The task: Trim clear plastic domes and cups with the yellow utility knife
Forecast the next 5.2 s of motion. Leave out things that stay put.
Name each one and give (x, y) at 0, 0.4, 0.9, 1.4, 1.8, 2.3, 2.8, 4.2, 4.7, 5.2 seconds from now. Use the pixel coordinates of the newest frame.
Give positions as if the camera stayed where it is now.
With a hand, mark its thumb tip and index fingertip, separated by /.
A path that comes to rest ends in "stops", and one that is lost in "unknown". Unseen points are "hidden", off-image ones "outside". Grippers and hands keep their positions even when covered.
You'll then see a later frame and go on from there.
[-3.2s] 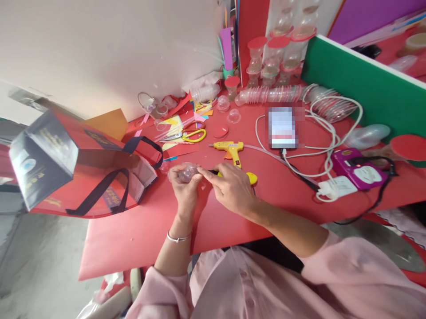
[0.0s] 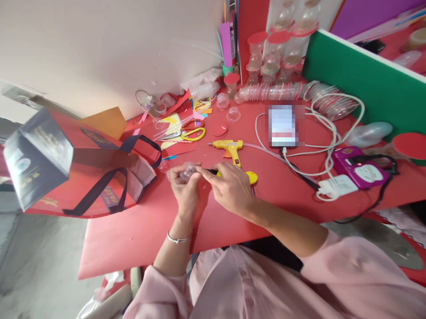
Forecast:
small clear plastic dome cup: (188, 173) (190, 172) (188, 172) (189, 173) (190, 173) (186, 176) (204, 162) (189, 169) stops
left hand: (200, 172)/(186, 170) (200, 172)/(188, 171) (200, 173)/(186, 167) (200, 172)/(191, 170) (194, 171)/(188, 168) (177, 165)/(181, 172) (191, 168)/(187, 160) (178, 165)/(185, 159) (194, 172)/(187, 164) (198, 173)/(188, 164)

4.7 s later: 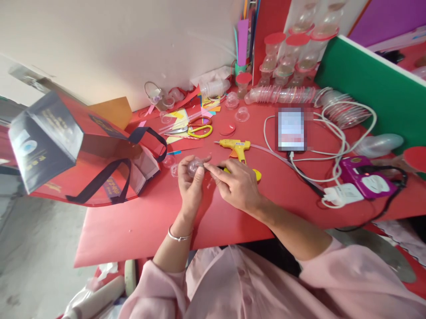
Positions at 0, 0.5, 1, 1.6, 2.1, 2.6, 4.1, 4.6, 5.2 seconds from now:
left hand: (203, 168)/(195, 159) (206, 169)/(196, 160) (206, 169)/(198, 163) (206, 170)/(197, 159) (205, 170)/(198, 163) (194, 165)/(190, 165) (195, 162)/(191, 164) (198, 166)/(191, 160) (192, 160)/(192, 164)

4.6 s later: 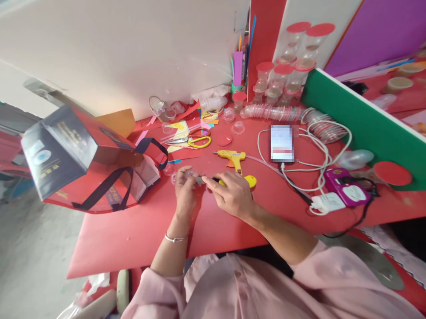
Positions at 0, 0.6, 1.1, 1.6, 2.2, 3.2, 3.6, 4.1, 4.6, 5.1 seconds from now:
left hand: (198, 175)/(191, 169) (193, 170)/(193, 173) (200, 178)/(193, 168) (206, 179)/(196, 168) (206, 178)/(197, 170) (205, 179)/(198, 170) (199, 176)/(196, 171) (186, 172)/(192, 170) (190, 171)/(196, 175) (199, 173)/(197, 172)

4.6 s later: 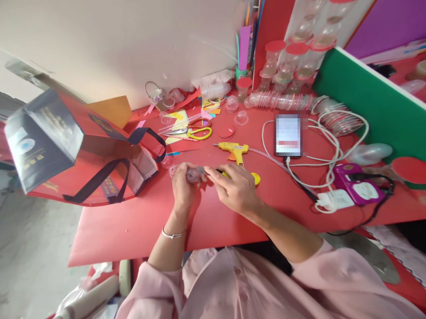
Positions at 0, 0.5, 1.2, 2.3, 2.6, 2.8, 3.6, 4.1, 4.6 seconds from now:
left hand: (188, 164)/(194, 168) (197, 166)/(195, 165) (202, 168)/(196, 161) stops

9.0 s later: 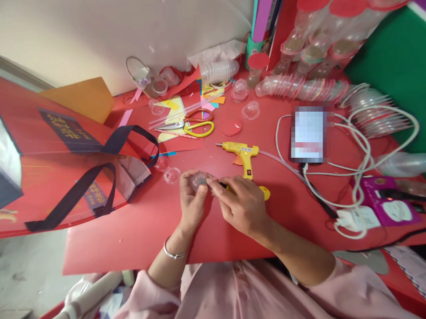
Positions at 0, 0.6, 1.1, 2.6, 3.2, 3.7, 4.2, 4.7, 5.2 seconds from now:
small clear plastic dome cup: (198, 182) (198, 183) (197, 187) (191, 181) (193, 184) (197, 187) (194, 188) (192, 191) (191, 193)
left hand: (204, 186)/(198, 175) (202, 182)/(198, 177) (189, 178)/(196, 180) (179, 177)/(190, 176) (184, 180)/(188, 174) (200, 191)/(191, 177) (210, 198)/(190, 173) (208, 199)/(195, 178) (204, 202)/(195, 178)
right hand: (220, 192)/(208, 180) (222, 190)/(209, 178) (221, 191)/(207, 181) (219, 192)/(207, 180) (220, 191)/(207, 180) (221, 189)/(209, 177) (220, 194)/(205, 183) (219, 196)/(203, 187) (218, 198)/(202, 189)

